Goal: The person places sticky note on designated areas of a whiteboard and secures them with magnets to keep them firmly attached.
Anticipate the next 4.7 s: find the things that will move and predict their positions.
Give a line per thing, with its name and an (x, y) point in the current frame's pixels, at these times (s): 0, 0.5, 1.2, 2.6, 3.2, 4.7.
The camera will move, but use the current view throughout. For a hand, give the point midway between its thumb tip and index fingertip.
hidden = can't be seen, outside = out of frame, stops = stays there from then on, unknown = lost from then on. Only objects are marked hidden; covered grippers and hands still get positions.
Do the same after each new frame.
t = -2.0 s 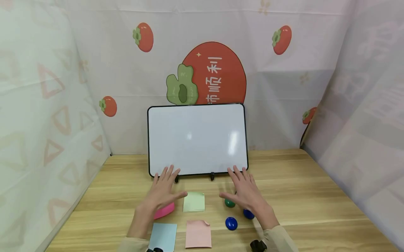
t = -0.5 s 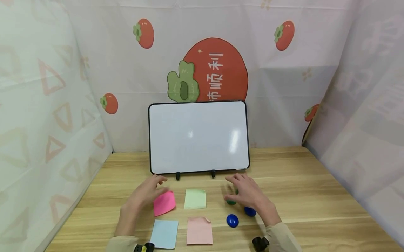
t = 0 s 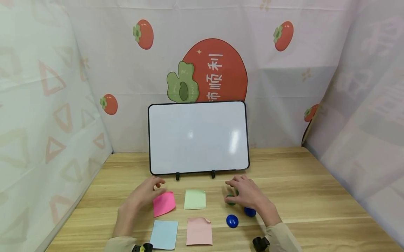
hot pink sticky note: (164, 204) (164, 204) (164, 204) (164, 203) (162, 204) (166, 188)
left hand: (164, 189) (160, 192) (159, 195) (158, 198) (156, 199) (160, 181)
right hand: (226, 193) (227, 197) (228, 200) stops

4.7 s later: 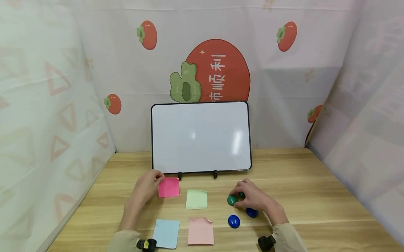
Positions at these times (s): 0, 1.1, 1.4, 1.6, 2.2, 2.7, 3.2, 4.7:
hot pink sticky note: (169, 188) (176, 166) (175, 159) (173, 155) (171, 149) stops
round green magnet: (232, 200) (232, 200) (232, 200) (232, 200) (232, 200) (230, 197) (222, 184) (182, 151)
left hand: (162, 180) (170, 160) (169, 153) (167, 149) (166, 143) stops
right hand: (232, 202) (232, 202) (232, 202) (232, 202) (232, 201) (230, 198) (222, 186) (182, 153)

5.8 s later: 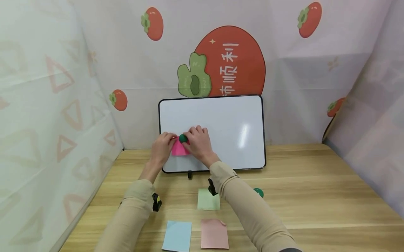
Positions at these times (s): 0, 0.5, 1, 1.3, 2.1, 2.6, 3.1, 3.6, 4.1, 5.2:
left hand: (176, 139) (176, 139) (176, 139) (176, 140) (175, 146) (177, 153) (181, 168) (180, 182) (177, 195) (177, 215)
right hand: (183, 139) (182, 138) (182, 138) (185, 142) (199, 151) (203, 159) (209, 169) (217, 178) (226, 191) (239, 209)

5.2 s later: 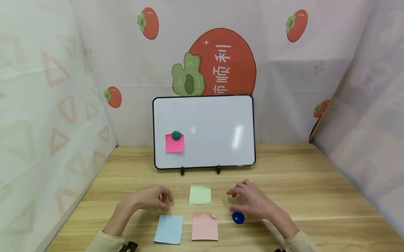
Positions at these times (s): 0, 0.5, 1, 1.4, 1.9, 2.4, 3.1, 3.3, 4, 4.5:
left hand: (170, 209) (166, 215) (164, 218) (163, 219) (164, 221) (163, 222) (161, 222) (161, 222) (162, 220) (164, 217)
right hand: (229, 203) (233, 213) (235, 218) (237, 221) (237, 220) stops

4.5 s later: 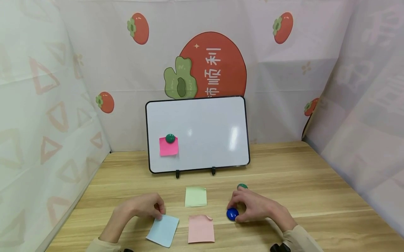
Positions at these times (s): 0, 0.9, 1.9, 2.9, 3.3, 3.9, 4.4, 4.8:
light blue sticky note: (163, 230) (166, 224) (176, 203) (183, 183) (187, 175) (191, 161) (192, 151) (194, 148)
left hand: (160, 220) (163, 214) (171, 194) (177, 176) (182, 169) (186, 155) (187, 145) (189, 142)

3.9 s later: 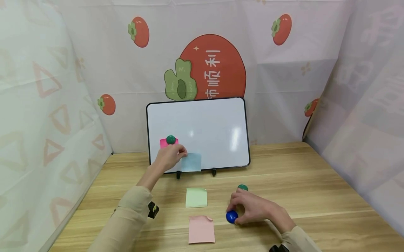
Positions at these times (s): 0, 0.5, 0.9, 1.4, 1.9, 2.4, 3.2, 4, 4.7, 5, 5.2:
light blue sticky note: (191, 162) (193, 152) (194, 149) stops
round blue magnet: (232, 217) (232, 216) (232, 216) (232, 215) (225, 205) (217, 192) (205, 167) (200, 152) (198, 142) stops
left hand: (186, 156) (187, 146) (189, 143) (187, 141) stops
right hand: (231, 220) (231, 220) (231, 220) (231, 219) (224, 208) (216, 196) (205, 168) (199, 154) (197, 143) stops

